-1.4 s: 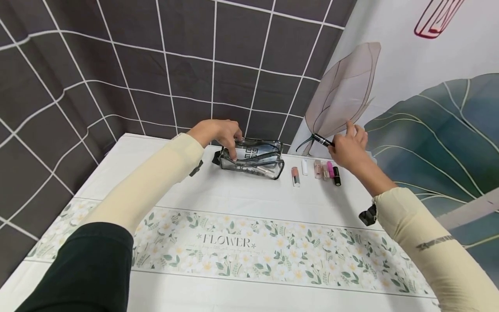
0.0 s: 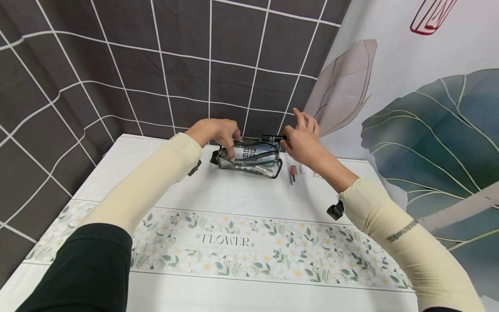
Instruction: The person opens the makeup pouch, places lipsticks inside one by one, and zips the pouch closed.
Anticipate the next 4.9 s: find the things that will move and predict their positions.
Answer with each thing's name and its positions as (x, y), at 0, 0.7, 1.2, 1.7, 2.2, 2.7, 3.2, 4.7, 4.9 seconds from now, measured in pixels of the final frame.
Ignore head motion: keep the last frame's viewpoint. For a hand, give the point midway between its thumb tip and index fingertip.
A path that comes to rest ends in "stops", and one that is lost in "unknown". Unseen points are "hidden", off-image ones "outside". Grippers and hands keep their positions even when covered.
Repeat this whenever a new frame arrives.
black lipstick with silver band: (273, 139) (258, 143) hidden hidden hidden hidden hidden hidden hidden
right hand: (287, 140) (268, 143) (266, 144) (270, 142) (287, 141) (303, 145) (320, 150) (342, 175) (343, 176)

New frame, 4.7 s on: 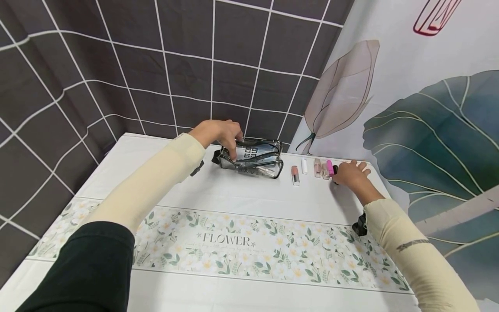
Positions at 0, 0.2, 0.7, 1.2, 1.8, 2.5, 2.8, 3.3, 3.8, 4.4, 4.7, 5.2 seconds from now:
black lipstick with gold band: (336, 173) (336, 173) (338, 172) (341, 169) (335, 159) (312, 147) (305, 143) (292, 138) (275, 137) (260, 142) (254, 146) hidden
right hand: (344, 176) (344, 177) (346, 177) (351, 173) (346, 167) (326, 156) (317, 151) (306, 146) (290, 141) (273, 144) (267, 147) (263, 148)

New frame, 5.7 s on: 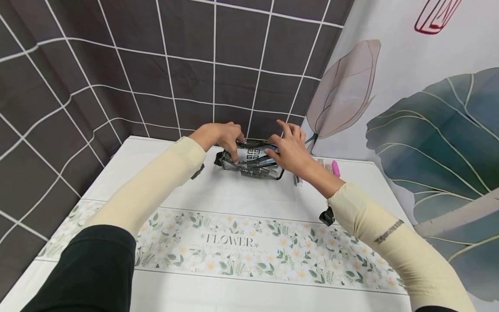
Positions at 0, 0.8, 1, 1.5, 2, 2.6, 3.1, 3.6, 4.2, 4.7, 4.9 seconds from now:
bright pink lipstick: (335, 169) hidden hidden hidden hidden (335, 167) (341, 167) (340, 167) (338, 166) (334, 158) (331, 155)
right hand: (270, 147) (296, 144) (303, 146) (321, 155) (336, 167) (344, 171) (349, 174) (348, 176) (346, 172) (344, 166) (341, 162)

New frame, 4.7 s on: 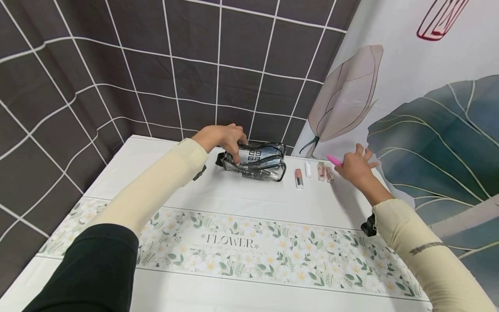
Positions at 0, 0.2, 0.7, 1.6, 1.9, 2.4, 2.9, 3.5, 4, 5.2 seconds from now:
bright pink lipstick: (335, 161) (332, 158) (317, 151) (287, 143) (275, 144) (264, 148) (269, 163) stops
right hand: (345, 169) (342, 165) (327, 157) (299, 145) (287, 146) (275, 148) (275, 149) (284, 145) (305, 150) (337, 173)

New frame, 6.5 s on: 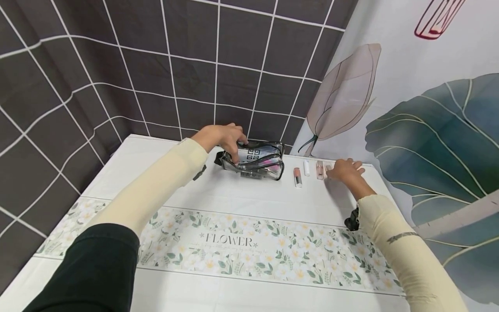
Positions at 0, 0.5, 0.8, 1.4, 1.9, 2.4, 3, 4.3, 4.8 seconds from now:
clear rose-gold lipstick: (328, 171) (329, 159) (325, 153) (301, 144) (284, 141) (271, 142) (260, 148) hidden hidden
right hand: (339, 173) (342, 163) (336, 159) (313, 149) (299, 147) (284, 146) (274, 149) (291, 145) (315, 152)

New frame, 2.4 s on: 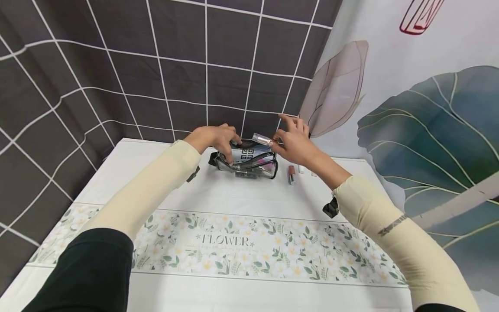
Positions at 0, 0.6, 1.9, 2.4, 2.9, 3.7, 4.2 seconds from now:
clear rose-gold lipstick: (264, 140) (254, 147) hidden hidden hidden hidden hidden
right hand: (277, 144) (267, 147) (284, 143) (308, 149) (316, 166) (319, 168) (320, 170)

